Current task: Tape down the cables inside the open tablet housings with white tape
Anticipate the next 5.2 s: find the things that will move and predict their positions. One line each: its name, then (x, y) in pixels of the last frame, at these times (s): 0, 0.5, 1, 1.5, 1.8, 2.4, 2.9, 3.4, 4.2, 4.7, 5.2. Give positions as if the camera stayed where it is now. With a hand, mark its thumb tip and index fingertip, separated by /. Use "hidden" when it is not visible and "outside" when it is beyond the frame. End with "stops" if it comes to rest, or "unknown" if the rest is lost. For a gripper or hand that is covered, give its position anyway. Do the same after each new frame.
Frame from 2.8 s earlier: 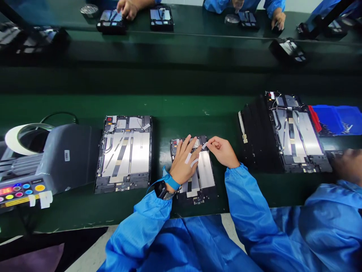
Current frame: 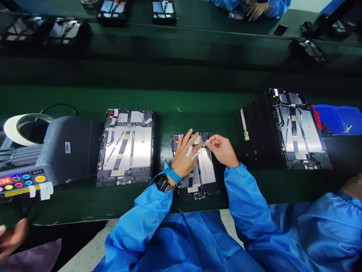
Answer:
short white tape strip: (195, 156) (197, 157) (196, 156) (195, 156) (196, 157) (196, 157) (196, 155) (202, 149) (215, 138) (184, 139) (178, 138)
short white tape strip: (189, 151) (190, 152) (190, 151) (190, 152) (190, 152) (190, 152) (189, 151) (189, 149) (185, 153) (175, 180) (174, 175)
left hand: (193, 153)/(204, 144) (194, 153)/(205, 144) (193, 153)/(204, 144) (193, 153)/(205, 144) (193, 154)/(204, 144) (193, 154)/(204, 144) (192, 152)/(204, 144) (193, 152)/(204, 144) (188, 154)/(202, 140) (184, 171)/(182, 154) (184, 167)/(179, 149)
right hand: (204, 143)/(209, 145) (205, 143)/(208, 145) (205, 146)/(210, 144) (208, 142)/(209, 144) (208, 142)/(209, 143) (207, 141)/(212, 144) (207, 150)/(207, 142) (210, 149)/(206, 145) (213, 148)/(221, 141) (187, 147)/(186, 141) (181, 144)/(179, 141)

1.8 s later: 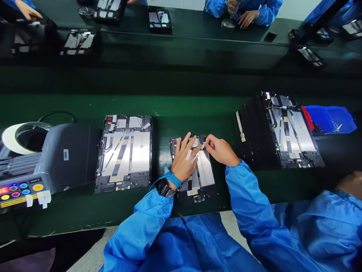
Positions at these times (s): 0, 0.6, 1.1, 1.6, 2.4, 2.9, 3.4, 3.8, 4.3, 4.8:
short white tape strip: (195, 159) (195, 159) (195, 158) (201, 152) (212, 140) (182, 143) (176, 142) stops
short white tape strip: (188, 155) (188, 155) (188, 154) (187, 152) (184, 157) (174, 183) (173, 178) (171, 178) (174, 175) (174, 174)
left hand: (192, 156)/(202, 146) (192, 157)/(202, 146) (190, 155)/(202, 146) (191, 154)/(202, 147) (187, 157)/(200, 143) (183, 174)/(181, 157) (183, 170)/(178, 152) (181, 170)/(177, 152) (180, 166)/(177, 151) (180, 166)/(177, 151)
right hand: (206, 145)/(207, 146) (205, 144)/(210, 146) (205, 152)/(205, 144) (208, 152)/(204, 148) (210, 150)/(218, 143) (185, 150)/(184, 144) (180, 148)/(177, 144) (181, 149)/(176, 147) (181, 147)/(176, 142) (181, 148)/(176, 144)

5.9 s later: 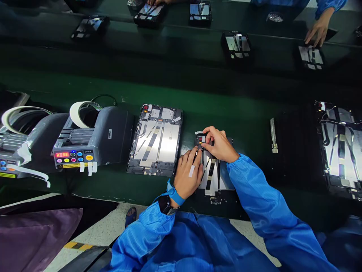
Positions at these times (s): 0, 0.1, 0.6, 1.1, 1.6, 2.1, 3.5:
short white tape strip: (200, 133) (200, 133) (200, 137) (200, 136) (200, 135) (203, 143) (203, 146)
right hand: (203, 145)/(202, 135) (203, 144)/(203, 135) (204, 143)/(203, 137) (205, 144)/(203, 138) (206, 146)/(203, 137) (204, 144)/(208, 144) (209, 142)/(207, 145)

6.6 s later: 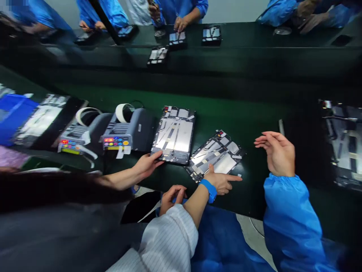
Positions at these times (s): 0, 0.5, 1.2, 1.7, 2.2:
open tablet housing: (217, 158) (227, 157) (162, 188) (164, 182) (162, 184)
left hand: (221, 160)/(237, 182) (200, 173)/(228, 195) (157, 206)/(177, 209) (155, 196)/(161, 180) (166, 184)/(171, 179)
right hand: (265, 136)/(264, 134) (260, 133)/(260, 133) (249, 142)/(251, 145) (245, 143)/(245, 144) (244, 144)/(245, 144)

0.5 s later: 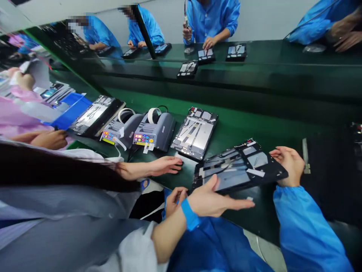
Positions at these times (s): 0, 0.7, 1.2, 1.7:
open tablet housing: (240, 168) (173, 188) (175, 183) (174, 184)
left hand: (212, 179)/(239, 206) (167, 204)/(184, 211) (167, 193)/(173, 179) (178, 184)/(183, 180)
right hand: (278, 150)/(278, 149) (266, 157)/(267, 160) (261, 157)/(261, 158) (259, 157)/(260, 159)

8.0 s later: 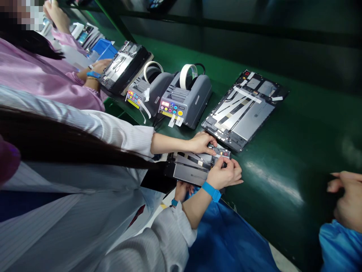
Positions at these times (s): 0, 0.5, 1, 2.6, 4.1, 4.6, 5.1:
open tablet housing: (197, 165) (197, 166) (198, 167) (204, 180) (277, 175) stops
long white tape strip: hidden hidden hidden hidden (136, 113) (138, 116) (135, 121)
left hand: (201, 152)/(205, 157) (208, 155)/(205, 157) (230, 180)/(233, 174) (172, 196)/(186, 187) (134, 121)/(141, 124) (136, 120)/(138, 126) (131, 126)/(134, 135)

